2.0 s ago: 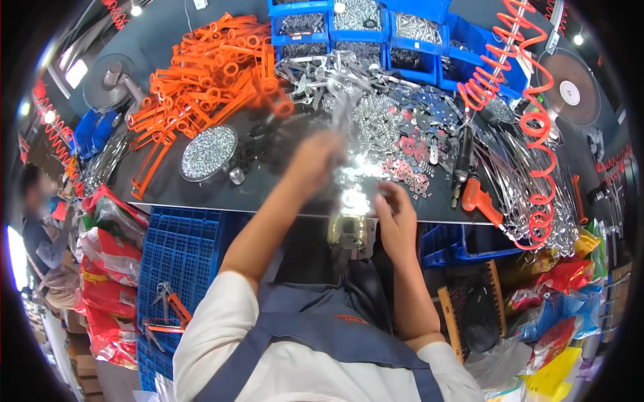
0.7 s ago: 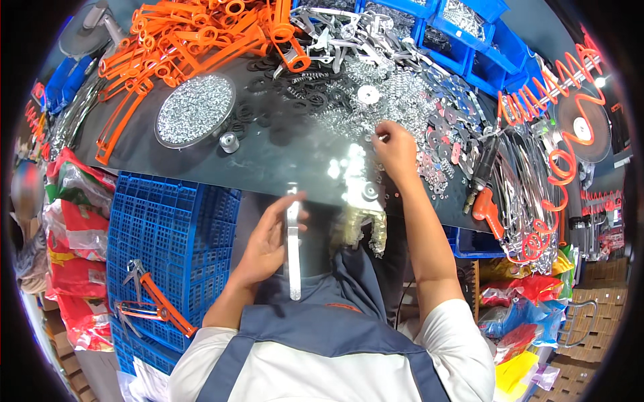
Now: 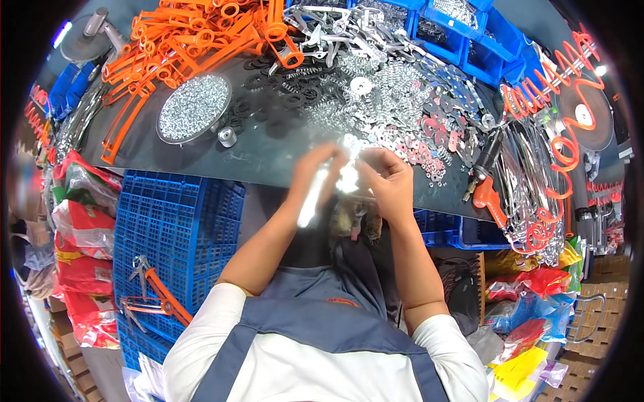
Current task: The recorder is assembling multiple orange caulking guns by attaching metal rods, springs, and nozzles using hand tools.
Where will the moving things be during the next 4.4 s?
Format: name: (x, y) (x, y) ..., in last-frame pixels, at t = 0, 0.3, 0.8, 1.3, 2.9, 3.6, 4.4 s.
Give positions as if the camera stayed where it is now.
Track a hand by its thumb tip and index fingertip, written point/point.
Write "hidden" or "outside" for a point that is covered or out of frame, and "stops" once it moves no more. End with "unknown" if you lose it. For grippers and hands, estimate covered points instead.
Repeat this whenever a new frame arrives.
silver metal caulking gun handle: (316, 191) (335, 162) (345, 243) (325, 230) (324, 250) (292, 236) (294, 241)
left hand: (348, 160)/(345, 159) (333, 158)/(328, 122) (349, 216)/(348, 194) (333, 209)/(327, 198) (334, 215)/(332, 205) (295, 208)/(297, 185) (296, 221)/(293, 193)
right hand: (360, 162)/(360, 156) (390, 172)/(398, 167) (364, 217)/(374, 208) (359, 216)/(363, 203) (343, 245)/(341, 233) (379, 230)/(381, 214) (508, 249)/(507, 250)

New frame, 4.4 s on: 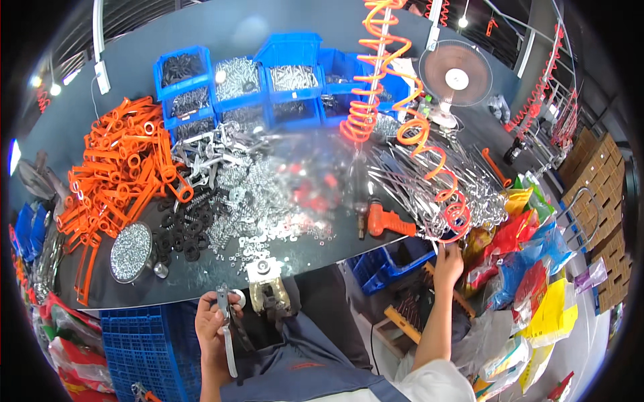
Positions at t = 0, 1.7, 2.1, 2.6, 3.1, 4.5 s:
silver metal caulking gun handle: (227, 327) (196, 301) (223, 271) (223, 318) (175, 303) (241, 322)
steel plunger rod: (433, 239) (288, 311) (280, 338) (261, 330) (241, 320) hidden
left hand: (219, 311)/(215, 292) (229, 298)/(218, 275) (240, 310)/(237, 285) (187, 366)/(200, 308) (193, 311)/(210, 290) (259, 322)/(259, 314)
right hand: (443, 245)/(444, 246) (311, 324)/(296, 310) (246, 286)/(248, 272) (260, 313)/(254, 300) (329, 233)/(337, 229) (271, 312)/(261, 295)

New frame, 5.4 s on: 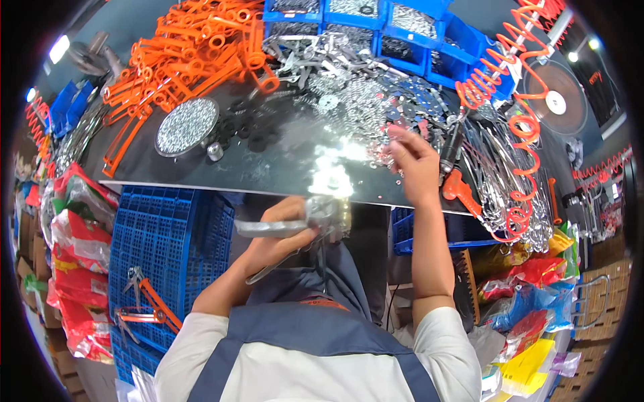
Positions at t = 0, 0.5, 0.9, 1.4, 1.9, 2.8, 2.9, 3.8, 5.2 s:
silver metal caulking gun handle: (292, 226) (288, 229) (292, 261) (279, 264) (328, 245) (324, 241) (325, 243) (331, 238) (329, 247)
left hand: (312, 233)/(312, 226) (315, 231)/(305, 180) (322, 247)/(342, 227) (309, 240)/(331, 217) (344, 243)/(345, 213) (314, 223)/(322, 205) (318, 227)/(327, 213) (325, 233)/(327, 220) (200, 76)/(196, 81)
right hand: (391, 146)/(390, 134) (344, 202)/(332, 188) (342, 225)/(322, 215) (360, 212)/(359, 204) (354, 122)/(349, 115) (340, 230)/(334, 218) (339, 232)/(335, 219) (346, 233)/(344, 214) (406, 173)/(407, 175)

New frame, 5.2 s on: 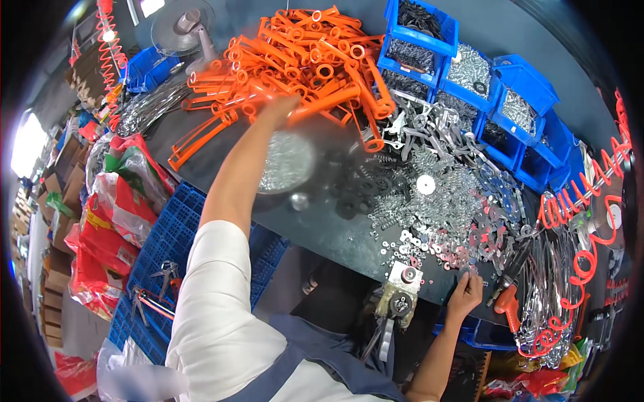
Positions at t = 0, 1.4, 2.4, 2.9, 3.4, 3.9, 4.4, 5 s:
orange caulking gun frame: (317, 105) (436, 281) (429, 273) (430, 277) (431, 277) (429, 288) stops
round metal disc: hidden (460, 292) (409, 312) (400, 312) stops
left hand: (294, 99)/(288, 103) (392, 292)/(406, 240) (382, 312)/(395, 287) (384, 317)/(384, 303) (386, 313)/(390, 300) (350, 250)/(354, 235) (272, 135)/(273, 128) (254, 115)/(257, 114)
right hand: (469, 272)/(469, 273) (461, 280)/(458, 276) (404, 301)/(403, 306) (403, 296)/(412, 297) (400, 300)/(408, 296) (408, 299)/(412, 295) (477, 308)/(479, 306) (506, 302)/(515, 289)

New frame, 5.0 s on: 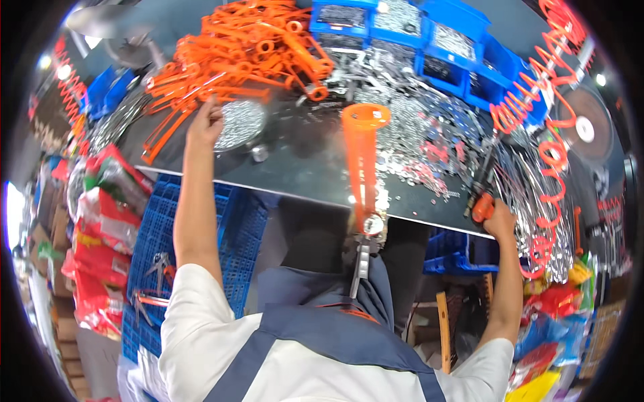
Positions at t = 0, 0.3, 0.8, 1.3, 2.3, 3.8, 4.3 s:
orange pneumatic screwdriver: (485, 209) (506, 228) (428, 255) (412, 270) (405, 196) (428, 262) (419, 264)
left hand: (210, 97)/(212, 96) (254, 163)/(261, 165) (329, 226)/(335, 236) (336, 230)/(340, 243) (361, 251)/(372, 236) (337, 248)/(343, 245) (340, 264)/(342, 260)
right hand: (488, 220)/(493, 205) (497, 240)/(501, 222) (414, 294)/(406, 265) (396, 299)/(393, 281) (418, 236)/(413, 233) (414, 300)/(406, 272) (407, 303)/(401, 274)

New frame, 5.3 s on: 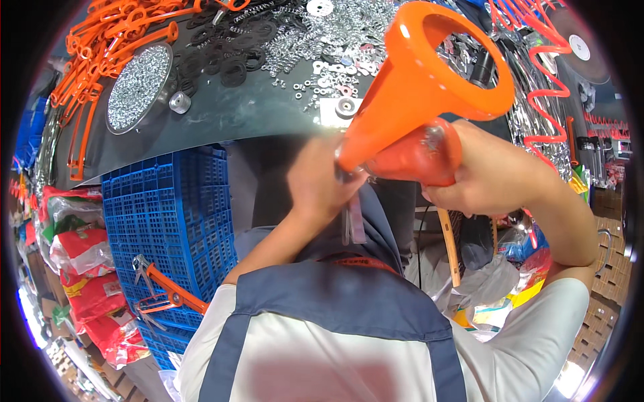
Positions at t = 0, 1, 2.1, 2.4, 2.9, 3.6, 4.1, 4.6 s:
silver metal caulking gun handle: (353, 211) (353, 211) (313, 245) (340, 253) (294, 253) (288, 255) (338, 214) (339, 209)
steel plunger rod: hidden hidden (261, 184) (305, 216) (219, 214) (201, 210) hidden hidden
orange caulking gun frame: (402, 100) (402, 100) (214, 189) (266, 225) (163, 238) (110, 245) (347, 106) (352, 96)
orange pneumatic screwdriver: (421, 156) (486, 117) (499, 123) stops
round metal disc: (355, 151) (355, 151) (321, 196) (313, 198) (299, 202) hidden hidden hidden
left hand: (358, 170)/(346, 135) (319, 142)/(323, 86) (245, 227)/(297, 149) (309, 251)/(360, 200) (187, 265)/(261, 162) (170, 273)/(265, 153) (359, 148)/(358, 139) (346, 153)/(355, 130)
right hand: (432, 187)/(413, 159) (484, 118)/(487, 100) (353, 240)/(348, 229) (344, 249)/(333, 245) (389, 240)/(393, 210) (340, 229)/(350, 220) (403, 174)/(398, 160) (338, 118)/(344, 103)

